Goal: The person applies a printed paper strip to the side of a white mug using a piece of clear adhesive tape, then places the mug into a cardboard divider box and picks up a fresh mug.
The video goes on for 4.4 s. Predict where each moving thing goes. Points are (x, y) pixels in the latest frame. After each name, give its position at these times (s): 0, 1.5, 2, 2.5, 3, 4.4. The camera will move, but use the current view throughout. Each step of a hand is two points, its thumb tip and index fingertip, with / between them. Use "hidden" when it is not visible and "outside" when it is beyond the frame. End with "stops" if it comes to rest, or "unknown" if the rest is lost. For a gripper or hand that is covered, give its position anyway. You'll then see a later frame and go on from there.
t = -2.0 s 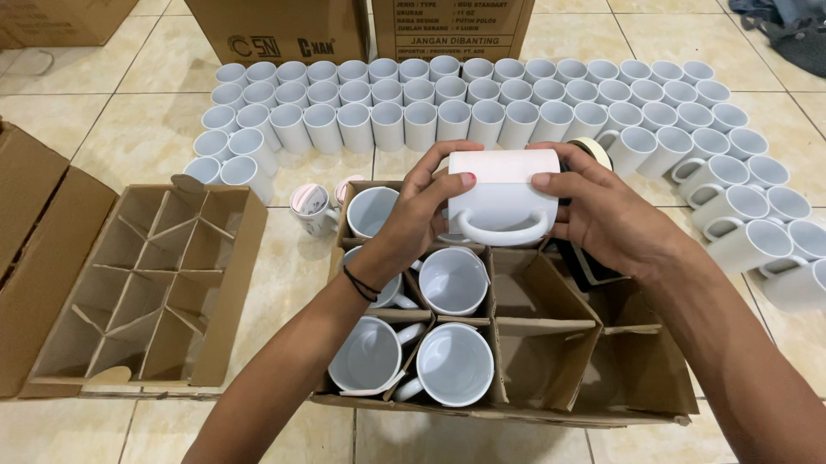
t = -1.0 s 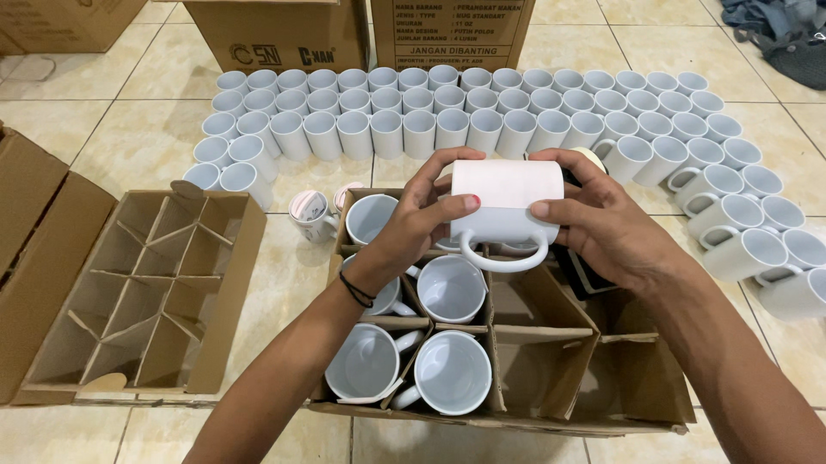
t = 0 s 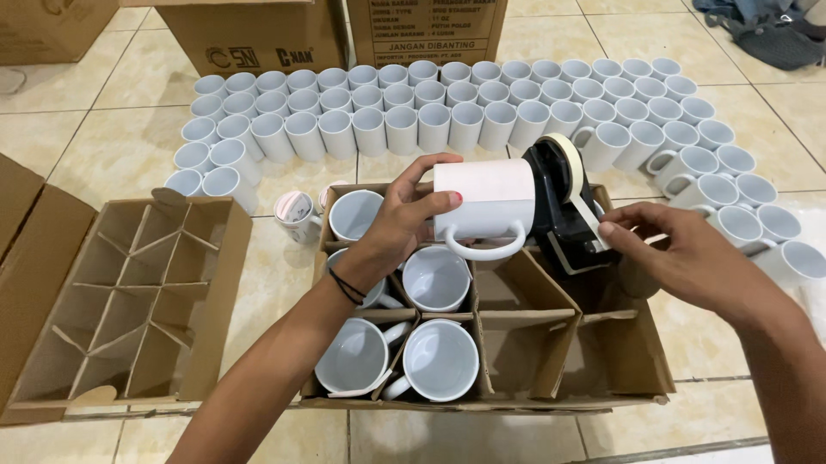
small piece of adhesive tape: hidden (625, 259) (614, 261) (655, 262) (497, 232) (488, 227)
left hand: (457, 198)/(458, 164) (469, 205)/(463, 170) (471, 204)/(464, 169) (463, 206)/(462, 172) (480, 229)/(469, 177) (469, 222)/(459, 178)
right hand: (602, 226)/(597, 234) (630, 259)/(648, 254) (612, 261)/(641, 265) (661, 266)/(695, 274) (504, 226)/(534, 251) (494, 231)/(537, 244)

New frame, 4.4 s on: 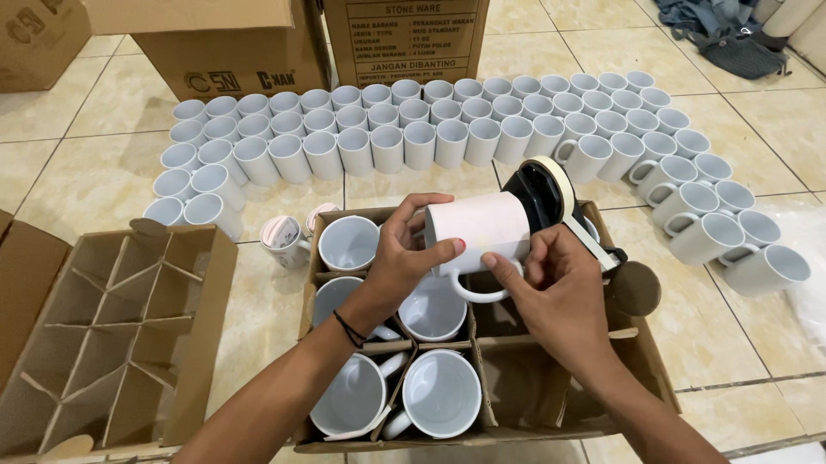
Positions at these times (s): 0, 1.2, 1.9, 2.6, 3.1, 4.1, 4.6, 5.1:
white mug wrapped with pink paper strip: (479, 235) (481, 218) (485, 220) (489, 221) (486, 220) (532, 253) (514, 253) (485, 240)
small piece of adhesive tape: (483, 253) (484, 237) (497, 235) hidden hidden hidden hidden hidden
left hand: (463, 248)/(450, 203) (457, 249)/(441, 190) (472, 258)/(445, 195) (479, 268)/(446, 205) (477, 268)/(444, 205) (504, 281)/(506, 201) (490, 219)/(491, 199) (460, 209)/(463, 203)
right hand: (490, 256)/(533, 268) (490, 250)/(545, 190) (517, 242)/(547, 194) (516, 253)/(552, 200) (513, 259)/(553, 206) (571, 210)/(530, 217) (564, 219)/(538, 208) (611, 252)/(606, 239)

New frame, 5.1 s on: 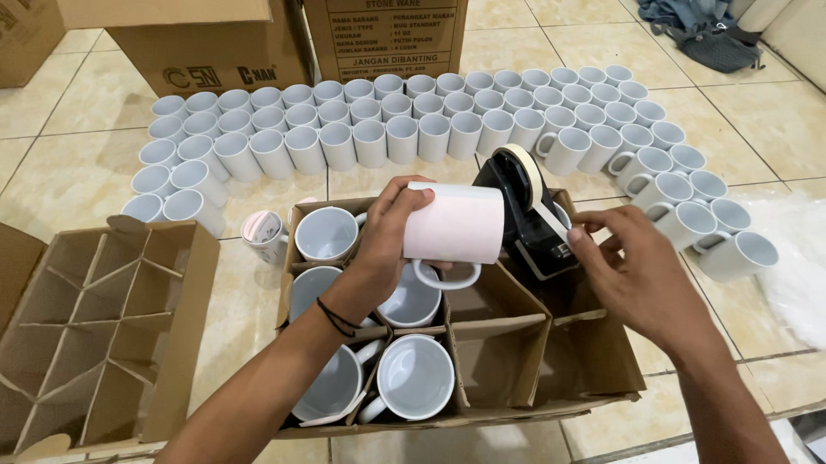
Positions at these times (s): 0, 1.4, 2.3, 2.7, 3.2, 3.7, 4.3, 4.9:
white mug wrapped with pink paper strip: (453, 226) (446, 232) (445, 231) (446, 231) (447, 231) (447, 236) (450, 257) (450, 259)
small piece of adhesive tape: hidden hidden (582, 229) (576, 233) (574, 239) (552, 258) (447, 231) (443, 235)
left hand: (428, 195)/(432, 189) (421, 204)/(431, 198) (419, 202)/(427, 196) (424, 198)/(433, 193) (420, 203)/(432, 199) (426, 201)/(436, 203) (440, 211)/(452, 216) (439, 215)/(452, 215)
right hand: (573, 234)/(570, 223) (593, 229)/(609, 234) (591, 230)/(612, 233) (578, 232)/(600, 237) (576, 240)/(611, 242) (569, 255)/(590, 236) (446, 227)/(443, 186) (443, 235)/(456, 204)

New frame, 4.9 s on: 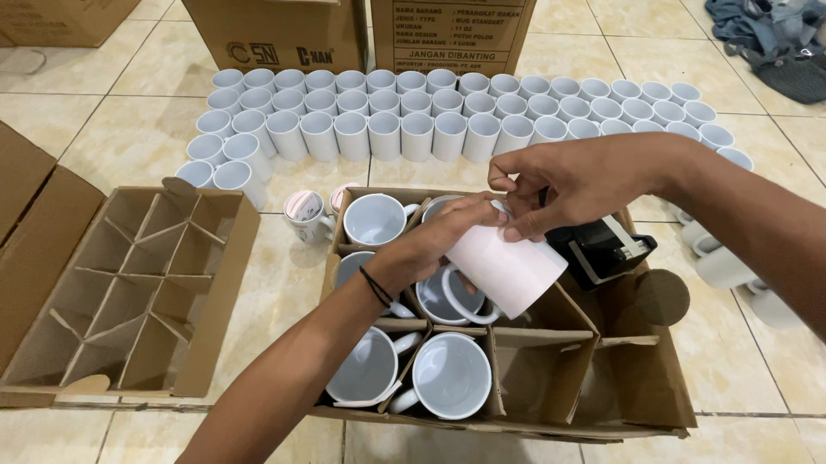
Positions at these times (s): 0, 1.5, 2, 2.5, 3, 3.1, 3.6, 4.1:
right hand: (507, 237)/(526, 207) (511, 248)/(518, 206) (506, 247)/(518, 227) (512, 244)/(506, 228) (521, 237)/(510, 228) (522, 236)/(514, 223) (513, 229)/(546, 218) (521, 240)/(548, 213)

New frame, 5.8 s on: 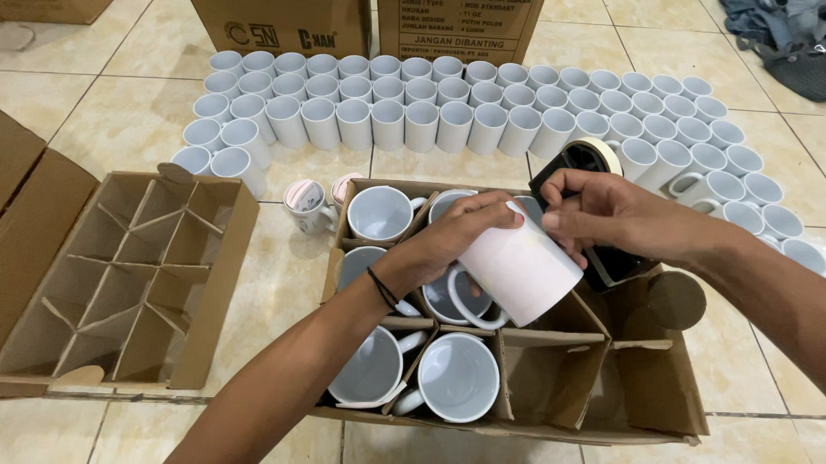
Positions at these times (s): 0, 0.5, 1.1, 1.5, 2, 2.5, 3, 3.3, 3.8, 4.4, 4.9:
white mug wrapped with pink paper strip: (520, 267) (516, 268) (520, 270) (517, 262) (516, 257) (573, 237) (602, 230) (571, 264) (563, 286) (553, 288) (551, 299)
small piece of adhesive tape: hidden hidden hidden hidden hidden (577, 253) (618, 259) (581, 300) (575, 309) hidden hidden
left hand: (519, 219)/(524, 224) (514, 221)/(522, 221) (512, 220)/(529, 215) (515, 212)/(528, 208) (512, 210)/(523, 214) (547, 190)/(540, 181) (560, 309)/(576, 91) (564, 311)/(607, 206) (547, 305)/(590, 237) (541, 308)/(579, 250) (541, 331)/(569, 272)
right hand: (546, 224)/(556, 218) (543, 239)/(550, 219) (542, 231)/(556, 215) (546, 300)/(522, 229) (552, 305)/(521, 251) (578, 285)/(613, 192) (688, 227)/(625, 179) (655, 257)/(590, 222) (676, 319)/(652, 307) (591, 361)/(581, 353) (587, 357)/(580, 340)

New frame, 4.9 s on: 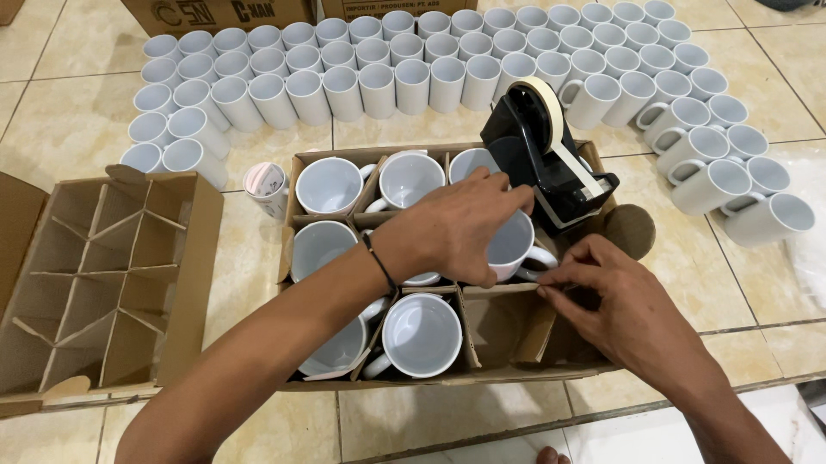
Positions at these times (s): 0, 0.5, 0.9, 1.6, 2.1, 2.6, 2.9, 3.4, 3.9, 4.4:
white mug wrapped with pink paper strip: (503, 245) (500, 252) (497, 251) (481, 252) (481, 252) hidden hidden hidden hidden hidden
plain white mug: (194, 162) (194, 162) (194, 162) (194, 162) (194, 162) (194, 162) (194, 162) (204, 158) (201, 141) (207, 112)
left hand: (495, 277)/(517, 216) (485, 285)/(504, 233) (493, 297)/(516, 225) (442, 213)/(448, 165) (205, 144)/(201, 117) (202, 176)/(184, 158) (206, 170)/(202, 168) (222, 169)/(220, 164) (193, 139)/(195, 127) (192, 144)/(177, 127)
right hand: (542, 296)/(535, 281) (540, 296)/(535, 285) (538, 283)/(541, 270) (484, 267)/(465, 221) (237, 151)/(217, 107) (212, 153)/(196, 129) (220, 168)/(200, 155) (233, 158)/(215, 146) (208, 161)/(194, 135) (201, 139)/(211, 110)

